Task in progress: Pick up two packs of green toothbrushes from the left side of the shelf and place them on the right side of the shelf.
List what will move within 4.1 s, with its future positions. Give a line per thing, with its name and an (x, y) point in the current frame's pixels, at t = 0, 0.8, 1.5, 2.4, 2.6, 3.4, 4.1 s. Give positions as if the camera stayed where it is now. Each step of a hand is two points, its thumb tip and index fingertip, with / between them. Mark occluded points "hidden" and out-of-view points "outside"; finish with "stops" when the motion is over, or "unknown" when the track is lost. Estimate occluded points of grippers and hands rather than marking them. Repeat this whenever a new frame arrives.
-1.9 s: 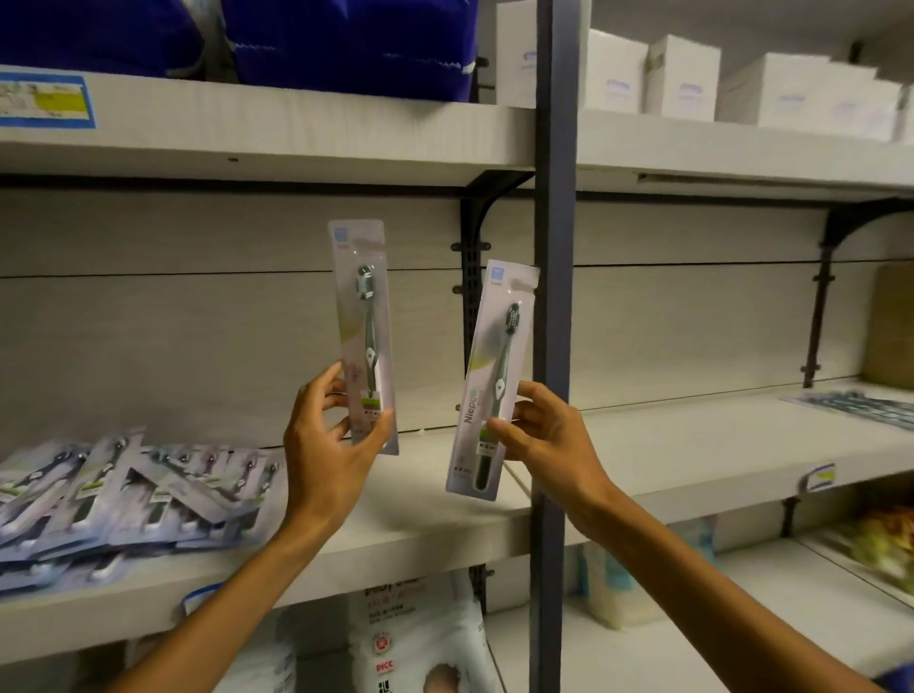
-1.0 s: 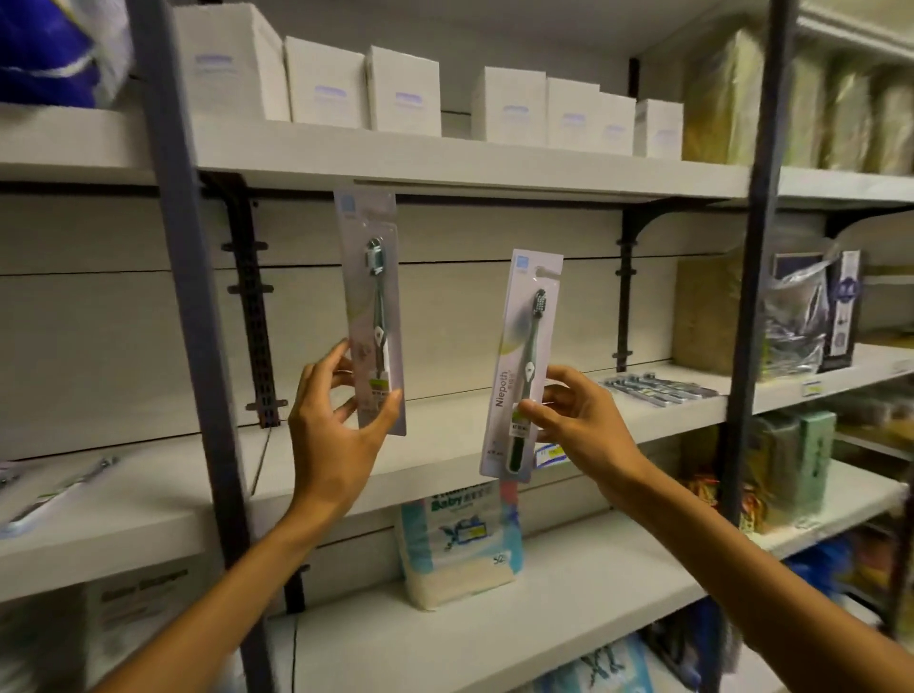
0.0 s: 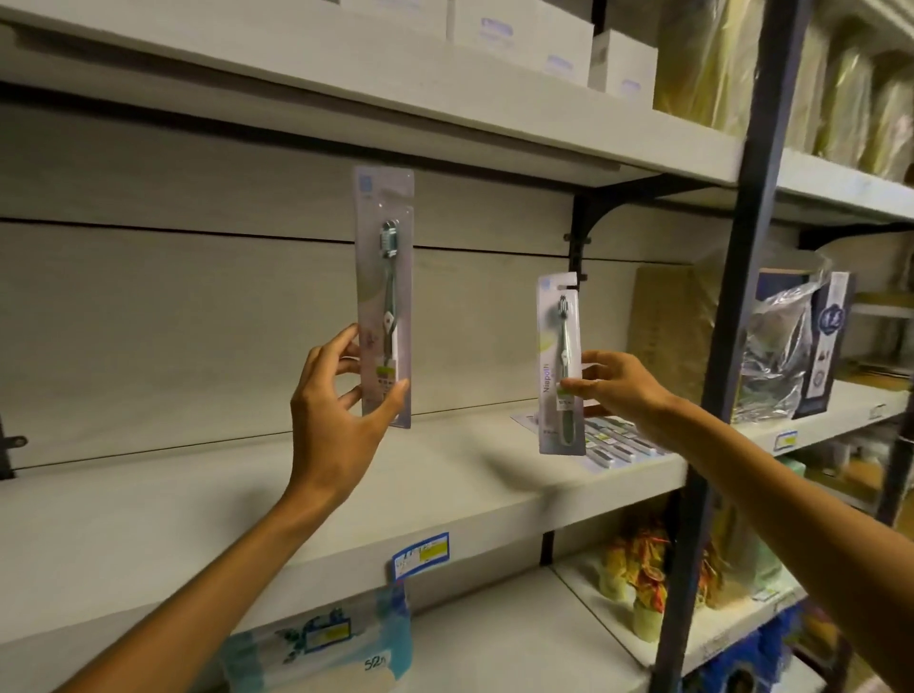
green toothbrush pack: (561, 364) (551, 435) (551, 445) (606, 440) (606, 440) (606, 440) hidden
green toothbrush pack: (384, 297) (430, 321) (449, 325) (552, 329) (539, 377) (530, 450) (598, 467)
left hand: (404, 381)/(360, 324) (438, 396)/(388, 343) (454, 396)/(409, 346) (558, 386)/(498, 323) (511, 389)/(447, 320) (469, 419)/(399, 334) (458, 487)/(343, 373)
right hand: (565, 383)/(563, 367) (555, 426)/(556, 426) (551, 439)/(547, 416) (539, 343)/(537, 328) (532, 374)/(531, 370) (519, 440)/(524, 417) (502, 416)/(496, 333)

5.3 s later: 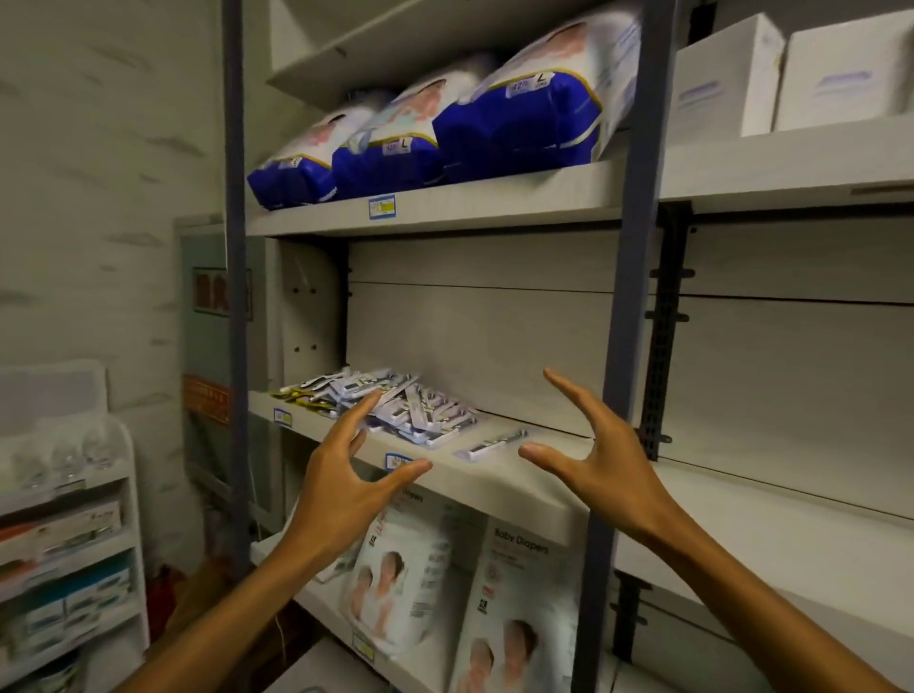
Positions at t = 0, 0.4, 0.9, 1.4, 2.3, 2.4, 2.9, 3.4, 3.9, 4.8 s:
green toothbrush pack: hidden hidden hidden (389, 378) (455, 366) (467, 367) (522, 365) (528, 372) (523, 377) (533, 377)
green toothbrush pack: hidden (415, 406) (415, 406) (415, 406) (415, 406) (415, 406) (415, 406) (446, 409) (450, 403) (452, 374)
left hand: (426, 464)/(383, 383) (421, 408)/(387, 357) (376, 383)/(361, 366) (389, 390)/(372, 398) (434, 391)/(428, 374) (432, 383)/(430, 372) (463, 402)/(448, 396) (472, 419)/(448, 403) (470, 409)/(454, 409) (471, 371)/(465, 378)
right hand: (523, 447)/(549, 361) (494, 410)/(518, 355) (457, 386)/(482, 345) (438, 390)/(463, 364) (439, 375)/(448, 370) (452, 374)/(462, 369) (510, 371)/(521, 361) (519, 378)/(531, 368) (518, 384)/(528, 374) (530, 386)/(541, 375)

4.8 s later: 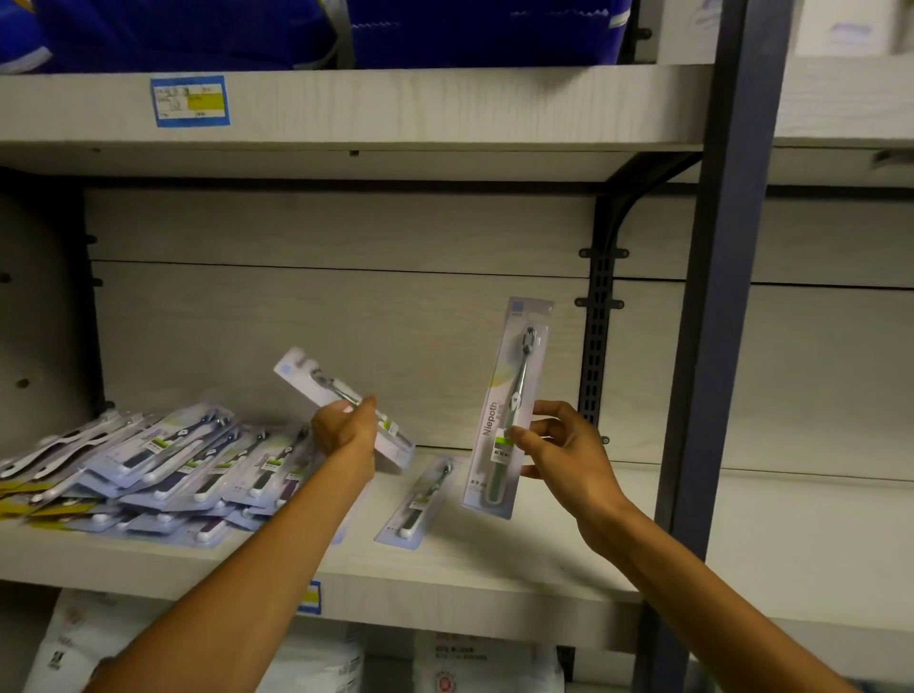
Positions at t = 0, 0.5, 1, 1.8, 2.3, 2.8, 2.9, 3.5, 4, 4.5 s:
green toothbrush pack: (510, 407) (501, 387) (558, 395) outside outside outside outside outside stops
green toothbrush pack: (344, 407) (372, 396) (439, 391) outside outside outside outside outside outside outside
left hand: (373, 398)/(368, 410) (383, 396)/(340, 349) (457, 414)/(446, 381) outside outside outside outside outside outside outside
right hand: (513, 423)/(522, 403) (506, 414)/(515, 387) (576, 444)/(577, 406) outside outside outside outside outside outside outside

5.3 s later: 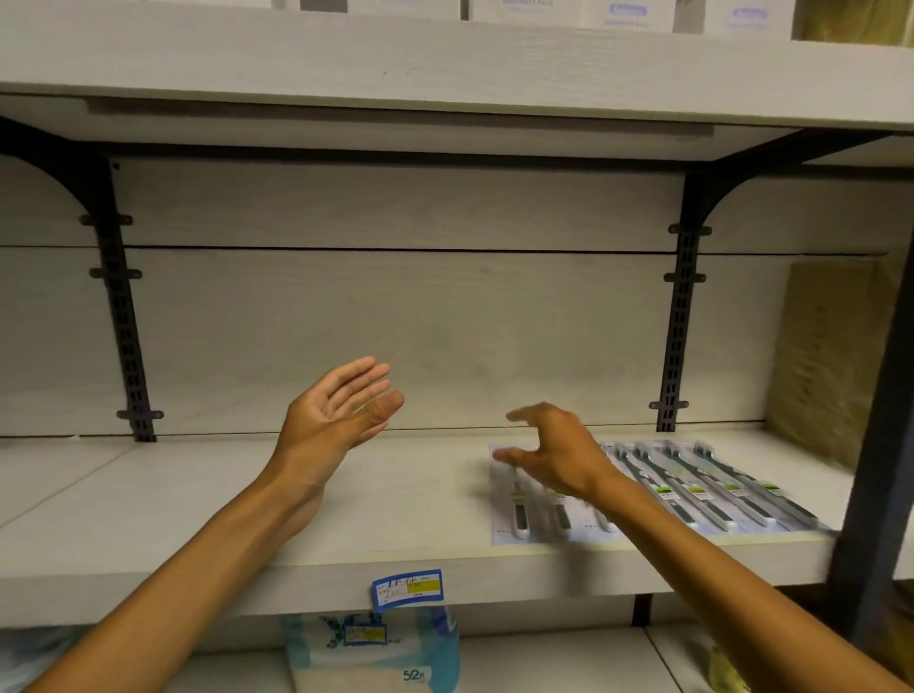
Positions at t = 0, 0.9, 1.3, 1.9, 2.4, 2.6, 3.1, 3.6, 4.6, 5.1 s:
left hand: (401, 407)/(380, 357) outside outside outside outside outside outside outside outside outside
right hand: (492, 449)/(507, 413) outside/(67, 367) outside outside outside outside outside outside outside outside

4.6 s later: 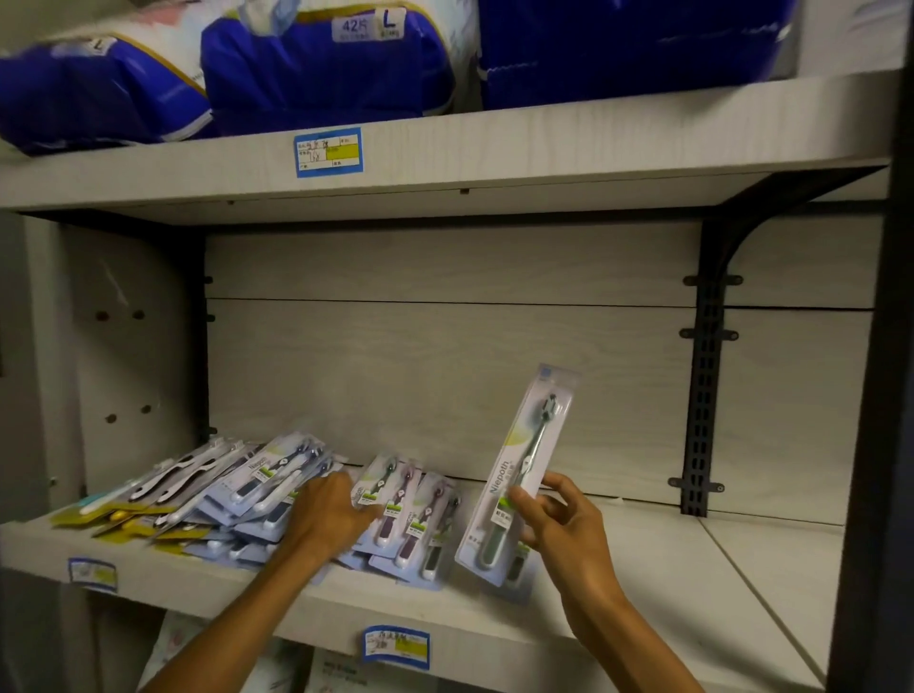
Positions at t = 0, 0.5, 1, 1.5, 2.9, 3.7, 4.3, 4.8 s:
green toothbrush pack: (517, 474) (513, 480) (572, 465) outside outside outside outside outside
green toothbrush pack: (303, 500) (352, 472) (427, 390) outside outside outside outside outside
left hand: (384, 499)/(355, 501) (356, 477)/(343, 485) (448, 457)/(417, 400) outside/(813, 457) outside outside outside outside
right hand: (514, 490)/(520, 472) (513, 501)/(517, 483) (581, 516)/(580, 482) outside outside outside outside outside

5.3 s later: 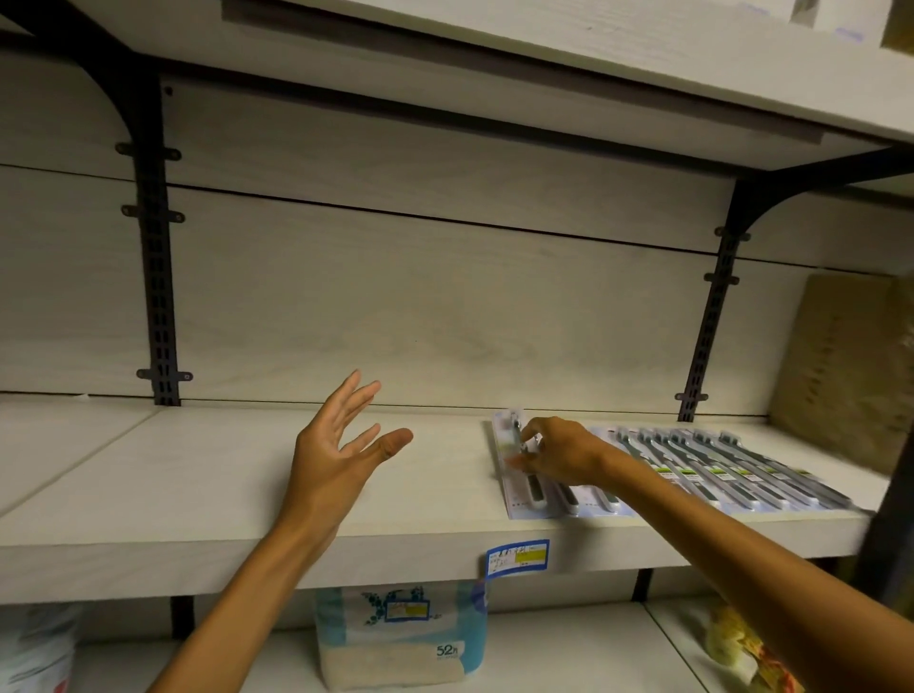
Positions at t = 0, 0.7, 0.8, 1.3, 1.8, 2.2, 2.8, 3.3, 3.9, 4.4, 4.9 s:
left hand: (404, 433)/(363, 367) (420, 441)/(369, 363) (424, 443)/(367, 357) (57, 551)/outside outside outside outside outside outside outside outside
right hand: (508, 457)/(519, 441) (518, 395)/(534, 324) (521, 395)/(534, 309) (178, 436)/(232, 277) unknown

